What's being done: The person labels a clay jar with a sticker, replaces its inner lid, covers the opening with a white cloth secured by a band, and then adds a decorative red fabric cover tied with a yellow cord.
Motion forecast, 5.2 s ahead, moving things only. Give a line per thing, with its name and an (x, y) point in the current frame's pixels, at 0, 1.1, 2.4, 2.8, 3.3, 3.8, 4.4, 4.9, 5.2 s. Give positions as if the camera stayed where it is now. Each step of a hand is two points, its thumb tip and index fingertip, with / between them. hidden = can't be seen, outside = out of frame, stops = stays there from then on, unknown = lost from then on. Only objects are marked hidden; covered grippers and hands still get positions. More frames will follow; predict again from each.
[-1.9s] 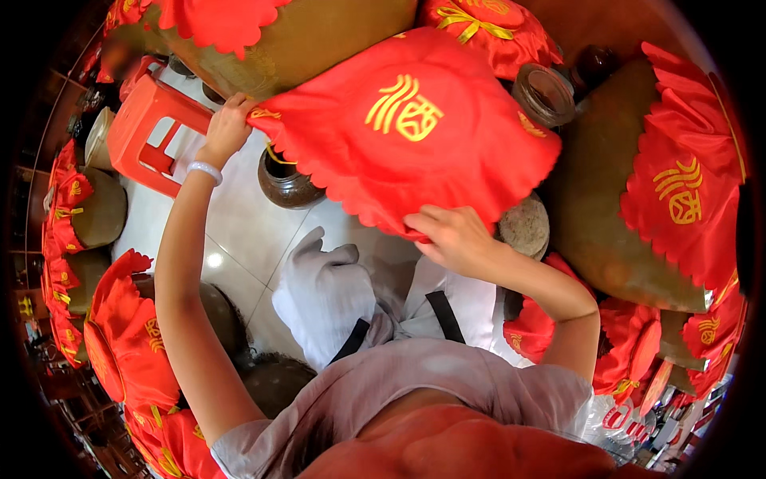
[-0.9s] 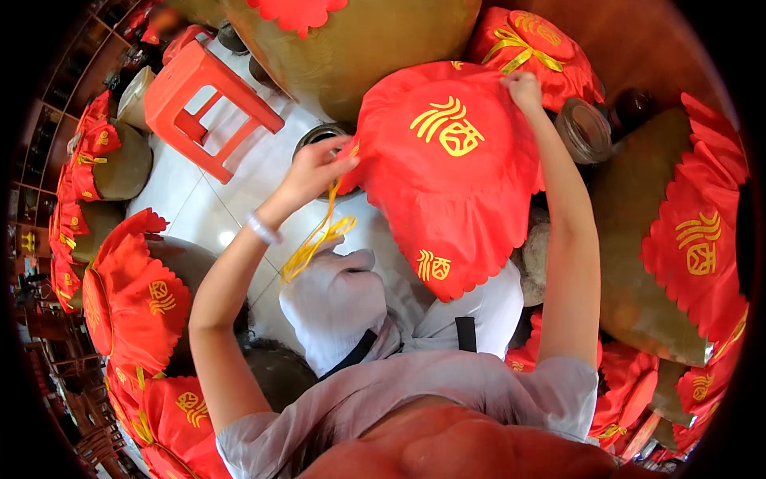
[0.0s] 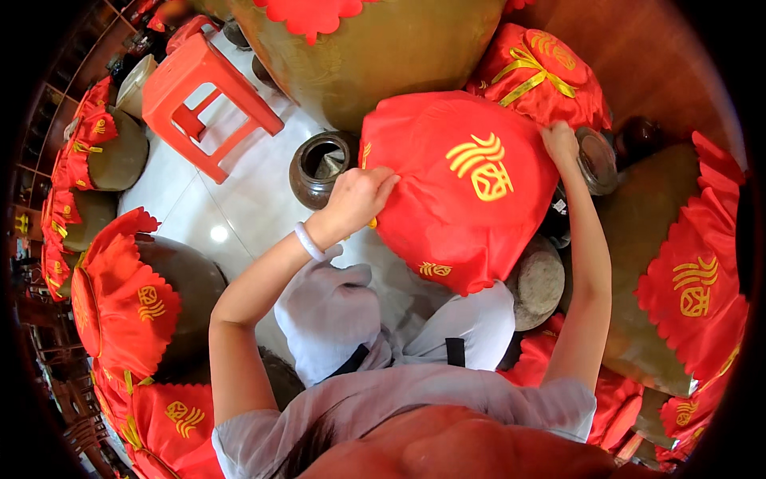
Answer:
red fabric cover with yellow emblem: (469, 180) (449, 180) (454, 171) (456, 169) (457, 160) (465, 167) (464, 168) (459, 166) (458, 169)
yellow cord with bow: (372, 222) (334, 173) (350, 170) (350, 168) (350, 166) (350, 163) (345, 171) (343, 160) (355, 168)
left hand: (389, 179)/(381, 182) (364, 131)/(362, 135) (365, 129)/(360, 134) (375, 143)/(361, 157) (390, 128)/(379, 126) (391, 114)/(382, 106) (380, 120)/(369, 113) (385, 99)/(376, 97) (398, 118)/(382, 124)
right hand: (538, 127)/(546, 130) (466, 96)/(472, 96) (480, 81)/(483, 83) (531, 126)/(528, 122) (518, 136)/(519, 130) (523, 201)/(535, 184) (513, 249)/(520, 235) (529, 133)/(522, 125) (449, 78)/(446, 77)

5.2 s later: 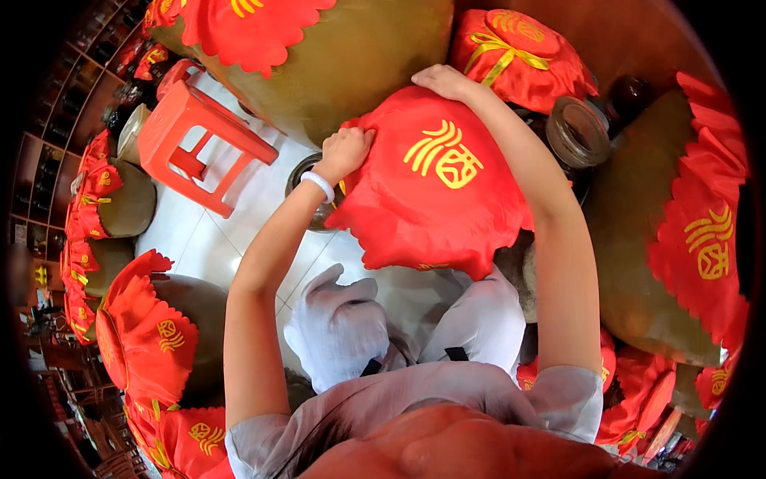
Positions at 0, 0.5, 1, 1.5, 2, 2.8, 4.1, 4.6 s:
left hand: (375, 131)/(361, 139) (380, 116)/(366, 128) (358, 115)/(350, 130) (353, 147)/(342, 162) (368, 125)/(358, 137) (379, 116)/(367, 130) (366, 130)/(355, 140) (399, 122)/(387, 114)
right hand: (416, 80)/(416, 79) (423, 92)/(438, 94) (441, 86)/(441, 86) (427, 96)/(431, 99) (437, 91)/(441, 92) (433, 96)/(439, 101) (433, 81)/(436, 82) (481, 89)/(479, 85)

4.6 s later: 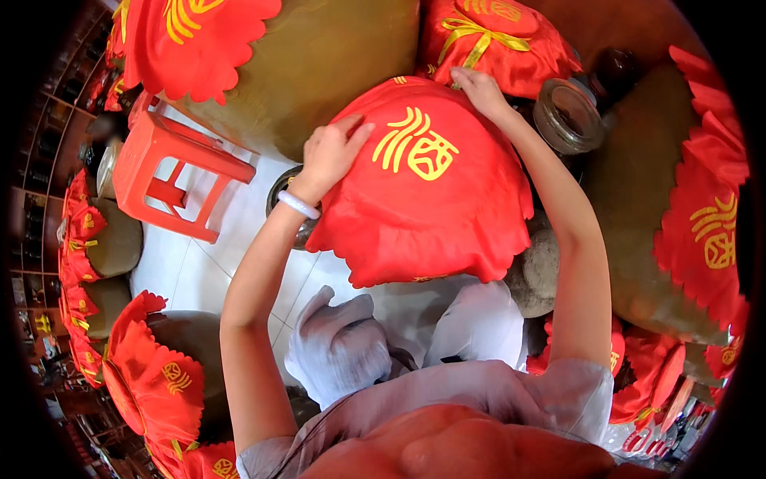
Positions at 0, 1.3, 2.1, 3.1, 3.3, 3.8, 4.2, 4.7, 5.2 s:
red fabric cover with yellow emblem: (419, 165) (416, 168) (432, 176) (444, 176) (427, 179) (433, 179) (433, 177) (422, 177) (416, 176)
yellow cord with bow: hidden (305, 168) (320, 205) (335, 198) (320, 210) (330, 191) (319, 194) (307, 198) (313, 186)
left hand: (368, 129)/(355, 121) (379, 149)/(359, 130) (329, 141)/(327, 149) (336, 139)/(342, 146) (333, 135)/(338, 141) (338, 123)/(343, 129) (338, 130)/(335, 136) (316, 150)/(314, 155) (345, 143)/(333, 138)
right hand: (454, 78)/(452, 73) (461, 121)/(458, 100) (405, 68)/(406, 68) (412, 95)/(417, 82) (415, 81)/(426, 69) (425, 61)/(437, 53) (428, 72)/(439, 63) (413, 71)/(423, 61) (440, 89)/(439, 96)

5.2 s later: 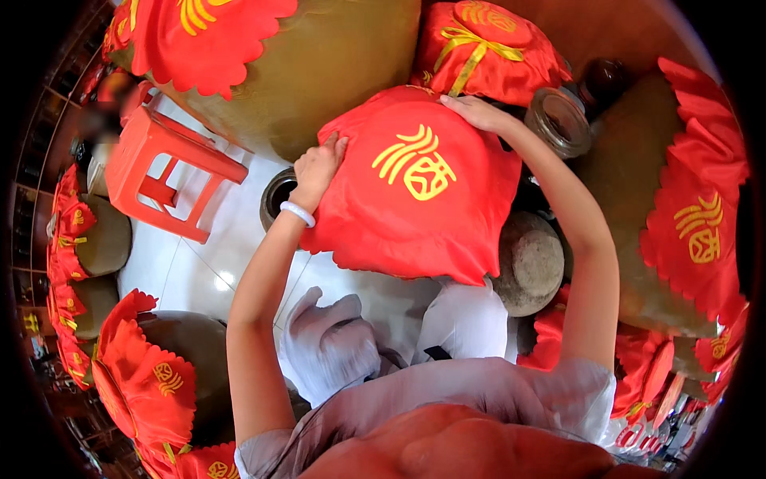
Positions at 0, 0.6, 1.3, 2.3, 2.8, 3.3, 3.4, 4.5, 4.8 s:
red fabric cover with yellow emblem: (414, 177) (414, 170) stops
yellow cord with bow: (313, 183) (327, 161) (308, 192) (314, 198) (315, 199) (311, 194) (312, 195) (319, 213) (312, 209)
left hand: (347, 143)/(335, 137) (376, 176)/(360, 146) (332, 127)/(327, 118) (333, 120)/(330, 125) (336, 128)/(328, 149) (328, 150)/(319, 145) (353, 178)/(335, 152) (339, 166)/(320, 146) (317, 162)/(323, 178)
right hand: (441, 95)/(439, 101) (456, 97)/(448, 90) (488, 137)/(480, 127) (400, 67)/(404, 76) (387, 98)/(400, 100) (458, 90)/(454, 81) (484, 156)/(486, 112) (456, 151)/(465, 111) (418, 125)/(424, 93)

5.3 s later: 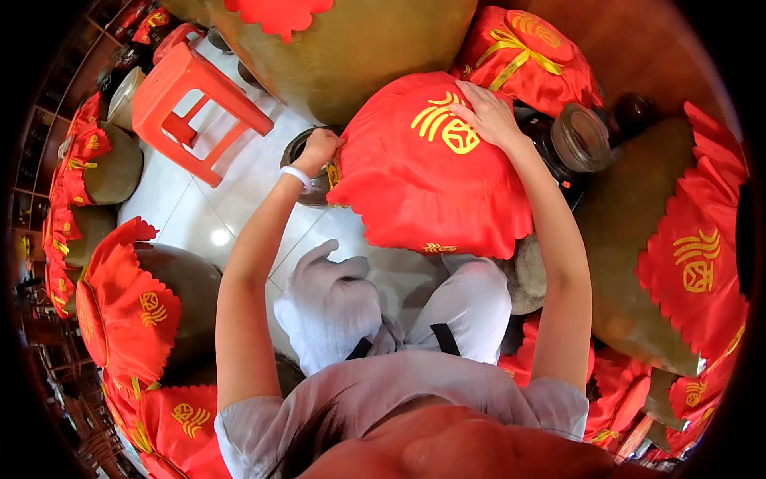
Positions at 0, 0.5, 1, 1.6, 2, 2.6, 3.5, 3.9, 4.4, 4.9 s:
yellow cord with bow: (332, 174) (315, 157) (350, 187) (393, 134) (429, 133) (444, 105) (442, 131) (438, 145) (441, 147) (440, 151)
left hand: (342, 143)/(339, 149) (310, 121)/(311, 122) (326, 133)/(331, 97) (333, 159)/(337, 170) (344, 166)/(343, 168) (379, 86)/(377, 82) (375, 124)/(385, 116) (384, 136)/(393, 127) (379, 138)/(383, 128) (384, 145)/(386, 136)
right hand: (452, 108)/(461, 81) (515, 115)/(513, 105) (361, 132)/(353, 146) (494, 59)/(451, 51) (535, 91)/(524, 90) (518, 102)/(514, 98) (506, 142)/(495, 124) (505, 162)/(509, 149) (507, 174)/(504, 165) (494, 177)/(503, 173)

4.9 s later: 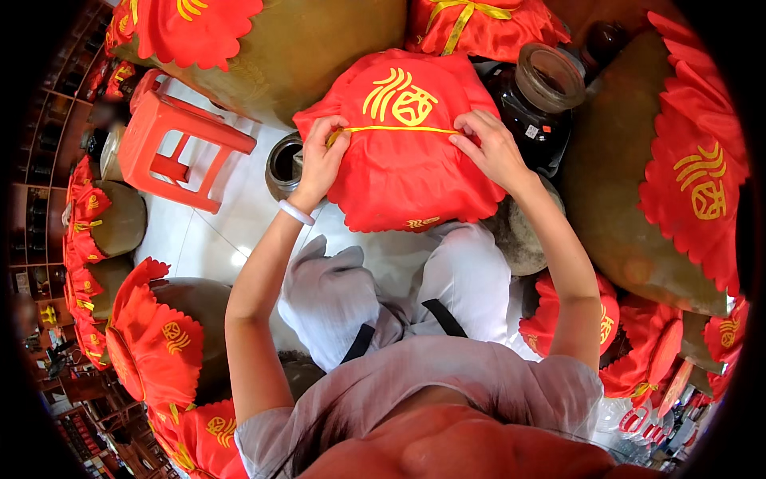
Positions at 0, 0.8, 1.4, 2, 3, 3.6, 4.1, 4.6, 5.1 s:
yellow cord with bow: (397, 128) (397, 136) (401, 141) (405, 150) (405, 155) (416, 156) (419, 155) (425, 160) (424, 160)
left hand: (344, 136)/(344, 127) (359, 153)/(354, 136) (377, 157)/(366, 136) (383, 164)/(371, 150) (396, 167)/(383, 154) (409, 164)/(405, 152) (411, 165)/(409, 154) (412, 167)/(412, 158) (406, 166)/(410, 159)
right hand: (458, 140)/(467, 134) (445, 155)/(454, 142) (441, 159)/(447, 145) (436, 160)/(445, 148) (433, 165)/(443, 153) (439, 164)/(444, 153) (443, 164)/(447, 157) (452, 169)/(448, 158) (452, 176)/(446, 159)

